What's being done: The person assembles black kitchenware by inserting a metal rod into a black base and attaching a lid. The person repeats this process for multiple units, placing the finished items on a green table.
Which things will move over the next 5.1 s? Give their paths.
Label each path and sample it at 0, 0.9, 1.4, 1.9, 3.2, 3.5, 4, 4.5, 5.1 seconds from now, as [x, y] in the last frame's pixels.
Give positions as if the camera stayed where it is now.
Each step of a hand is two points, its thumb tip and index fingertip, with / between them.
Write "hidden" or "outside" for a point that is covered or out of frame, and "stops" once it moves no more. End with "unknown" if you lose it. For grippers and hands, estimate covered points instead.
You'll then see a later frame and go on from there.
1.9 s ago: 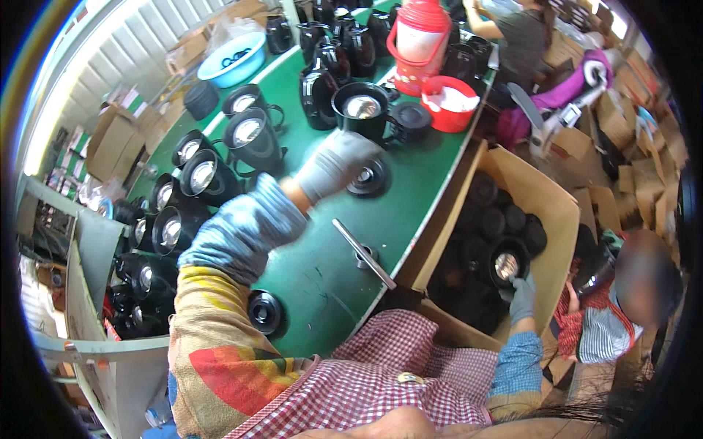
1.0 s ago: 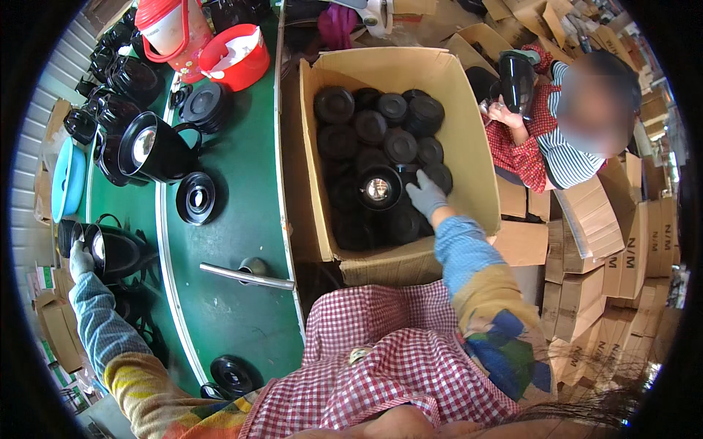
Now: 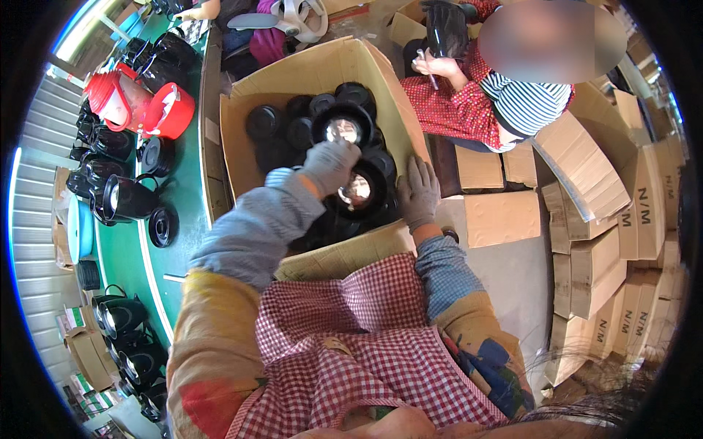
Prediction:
pair of black jugs: [351, 162] [382, 171] [382, 169] stops
black jug with steel liner: [123, 316] [123, 316] [123, 316] [123, 316] [145, 291] [314, 300] [368, 306] [361, 316] [361, 316]
left hand: [346, 167]/[348, 159] [391, 185]/[392, 168] [390, 182]/[393, 166] [385, 195]/[388, 183] [154, 340]/[137, 331] [304, 370]/[298, 356] [371, 371]/[361, 364] [236, 217]/[214, 193] [242, 240]/[219, 205]
right hand: [401, 179]/[412, 158] [408, 176]/[416, 160] [410, 176]/[419, 161] [412, 172]/[418, 164] [289, 289]/[271, 267] [324, 311]/[312, 276] [364, 302]/[350, 289] [309, 155]/[314, 149] [296, 158]/[311, 149]

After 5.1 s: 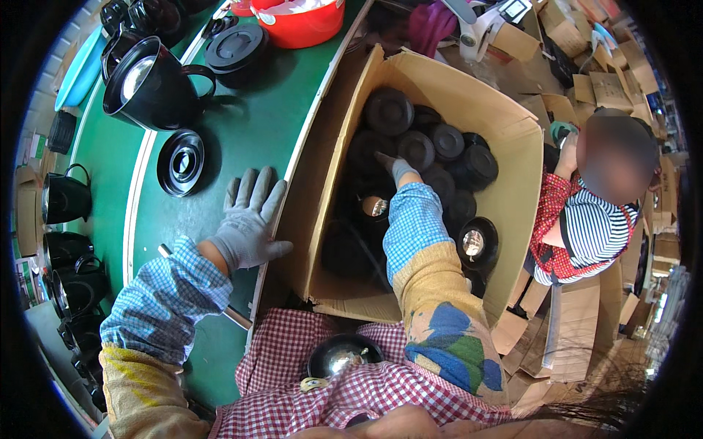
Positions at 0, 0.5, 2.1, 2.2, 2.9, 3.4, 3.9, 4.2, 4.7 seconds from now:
black jug with steel liner: [345, 360] [345, 360] [345, 360] [345, 360] [345, 360] [355, 386] [356, 388] [368, 397] [356, 387]
stack of black lids: [369, 151] [370, 147] [223, 314] [217, 330] [205, 320] stops
round black lid: hidden hidden [211, 318] [207, 338] outside [369, 437] [363, 438] outside outside
left hand: [285, 246]/[278, 180] [286, 243]/[280, 178] outside outside outside/[373, 427] [359, 438]/[372, 429] outside/[368, 434] outside outside/[386, 428]
right hand: [375, 160]/[391, 159] [376, 149]/[393, 147] [235, 344]/[203, 313] [223, 354]/[193, 332] outside/[395, 427] [382, 435]/[384, 433] [378, 430]/[375, 429] outside/[377, 430] [378, 438]/[378, 419]

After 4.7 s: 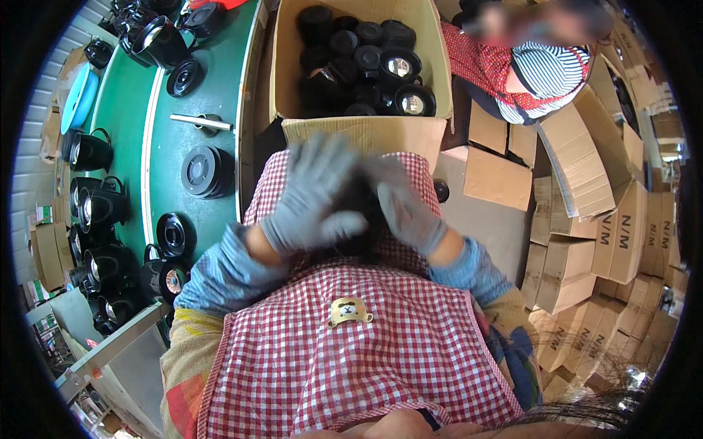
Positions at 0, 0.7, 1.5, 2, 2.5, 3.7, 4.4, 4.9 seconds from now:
black jug with steel liner: [360, 225] [346, 224] [345, 222] [341, 232] [337, 239] [342, 238] [341, 241] [350, 228]
round black lid: [360, 200] [346, 200] [344, 195] hidden hidden hidden hidden [351, 212]
left hand: [363, 228]/[355, 150] [336, 169]/[333, 136] [390, 174]/[394, 169] [381, 168]/[382, 161] [382, 180]/[379, 172] [373, 205]/[379, 192] [382, 201]/[375, 194] [328, 179]/[339, 172]
right hand: [368, 199]/[356, 170] [359, 252]/[344, 197] [336, 232]/[306, 216] [343, 240]/[309, 216] [335, 253]/[298, 229] [359, 246]/[319, 235] [358, 265]/[316, 247] [406, 162]/[411, 127]

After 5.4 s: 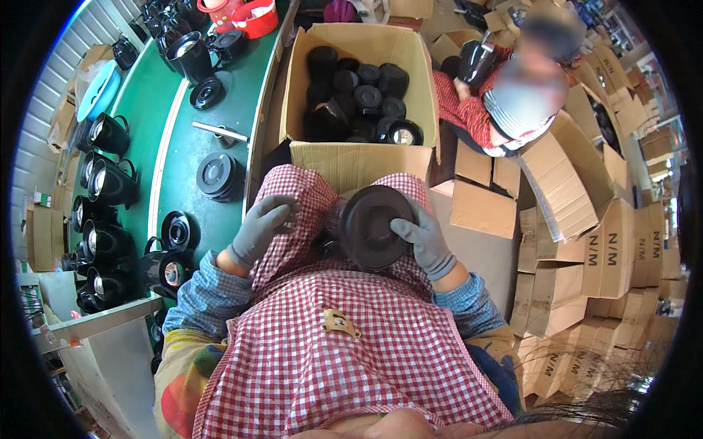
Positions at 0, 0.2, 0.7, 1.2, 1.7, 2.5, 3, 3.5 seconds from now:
black jug with steel liner: [368, 230] [365, 211] [309, 151] [135, 75] [144, 78] [150, 75] stops
round black lid: [378, 225] [400, 217] hidden hidden hidden hidden hidden hidden
black jug with steel liner: [109, 134] [109, 134] [109, 134] [109, 134] [109, 134] [108, 91] [335, 182] [353, 219]
left hand: [287, 204]/[298, 203] [303, 212]/[312, 234] [298, 201]/[295, 168] [147, 96]/[145, 91] [147, 85]/[142, 91] [114, 116]/[105, 106] [288, 198]/[290, 191] [312, 213]/[329, 199]
right hand: [392, 221]/[387, 194] [421, 217]/[408, 183] [403, 192]/[406, 171] [392, 192]/[393, 176] [385, 180]/[386, 165] [380, 183]/[380, 167] [374, 146]/[361, 130] [386, 207]/[382, 189]

